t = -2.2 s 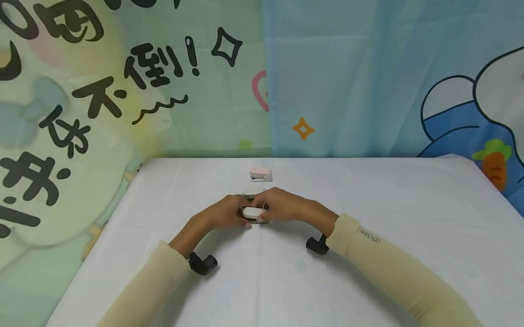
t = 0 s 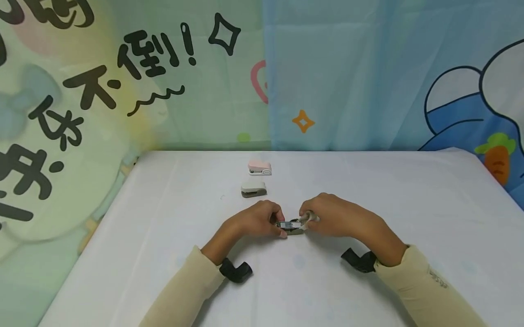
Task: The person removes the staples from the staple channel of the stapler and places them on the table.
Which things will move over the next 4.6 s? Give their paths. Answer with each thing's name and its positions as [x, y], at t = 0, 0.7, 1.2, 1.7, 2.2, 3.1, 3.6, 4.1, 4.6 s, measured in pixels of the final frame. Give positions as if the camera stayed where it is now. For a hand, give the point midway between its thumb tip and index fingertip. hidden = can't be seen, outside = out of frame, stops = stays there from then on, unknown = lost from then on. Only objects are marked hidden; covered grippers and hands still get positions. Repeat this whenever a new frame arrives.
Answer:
white and grey stapler: [294, 225] [299, 227] [280, 226] [280, 226] [280, 226] [299, 226] stops
small strip of staples: hidden hidden hidden hidden hidden [306, 183] [298, 173] stops
right hand: [314, 221] [323, 221] [296, 234] [298, 227] [295, 226] [317, 181] [308, 171] stops

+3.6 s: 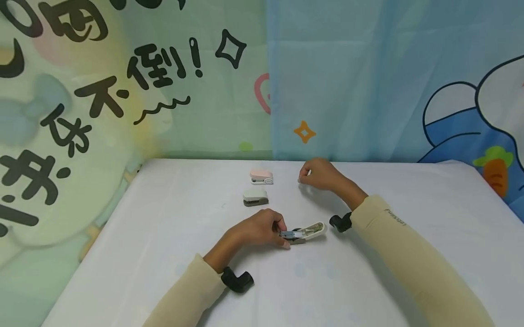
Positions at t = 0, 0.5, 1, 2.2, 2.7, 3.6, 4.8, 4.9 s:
white and grey stapler: [302, 233] [300, 234] [301, 232] [294, 233] [296, 233] [326, 198] [353, 186] [353, 187]
left hand: [295, 238] [296, 238] [295, 238] [294, 237] [296, 238] [328, 207] [348, 192] [347, 194]
right hand: [310, 180] [309, 180] [310, 183] [308, 216] [321, 225] [345, 191] [371, 181] [369, 180]

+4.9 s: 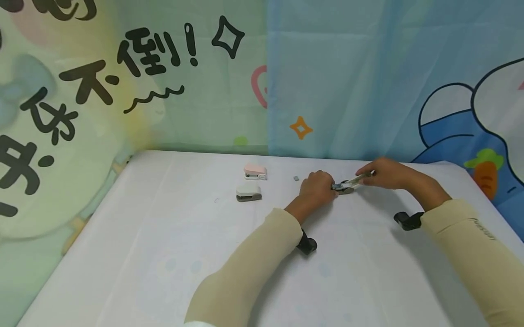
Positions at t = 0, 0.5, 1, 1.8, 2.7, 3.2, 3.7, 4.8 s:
white and grey stapler: [249, 193] [249, 193] [249, 193] [251, 191] [277, 221] [290, 230] [283, 232] [290, 232]
left hand: [342, 191] [323, 187] [292, 180] [256, 196] [281, 222] [292, 231] stops
right hand: [364, 178] [335, 163] [305, 173] [262, 189] [283, 217] [290, 228] [285, 229] [308, 225]

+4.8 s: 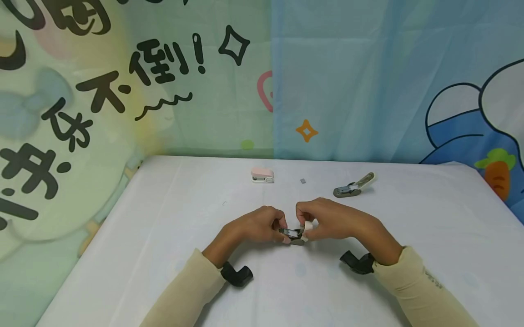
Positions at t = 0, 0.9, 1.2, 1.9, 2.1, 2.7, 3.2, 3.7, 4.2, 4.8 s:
white and grey stapler: [296, 234] [300, 233] [293, 235] [280, 235] [279, 235] [279, 235] [290, 237] [301, 236] stops
small strip of staples: hidden hidden hidden hidden hidden hidden [287, 227] [304, 196] [297, 189] [303, 191]
right hand: [314, 227] [313, 221] [304, 231] [294, 235] [293, 235] [294, 234] [299, 227] [314, 197] [307, 189] [315, 189]

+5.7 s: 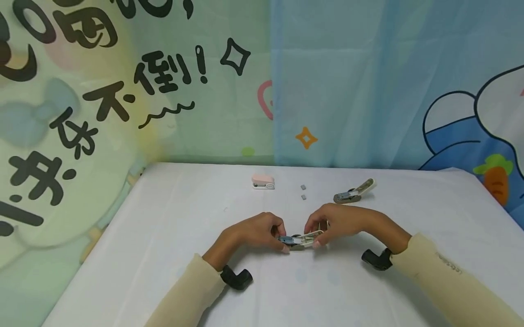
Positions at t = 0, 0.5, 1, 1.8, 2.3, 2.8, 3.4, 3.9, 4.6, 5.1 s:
white and grey stapler: [301, 241] [300, 240] [304, 241] [343, 226] [360, 219] [359, 220] [366, 216] stops
pink stapler: [263, 182] [263, 182] [263, 182] [263, 182] [263, 182] [263, 182] [263, 182] [263, 182] [262, 186] [270, 201]
left hand: [295, 243] [296, 242] [299, 242] [334, 231] [352, 224] [356, 225] [308, 183] [272, 177] [271, 189] [275, 205]
right hand: [318, 235] [322, 234] [325, 234] [361, 221] [378, 212] [369, 201] [317, 174] [286, 173] [274, 187] [280, 203]

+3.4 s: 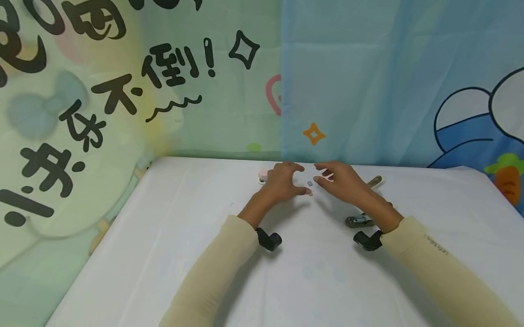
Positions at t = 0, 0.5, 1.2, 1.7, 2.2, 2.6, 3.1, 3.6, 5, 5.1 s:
pink stapler: [263, 175] [263, 175] [269, 182] [278, 197] [290, 219] [296, 225] [296, 225] [302, 225] [307, 230] [302, 231]
left hand: [315, 179] [279, 173] [277, 185] [281, 201] [292, 223] [296, 228] [298, 227] [302, 228] stops
right hand: [324, 171] [293, 170] [280, 183] [287, 199] [299, 222] [300, 228] [303, 227] [310, 220] [313, 213] [310, 220]

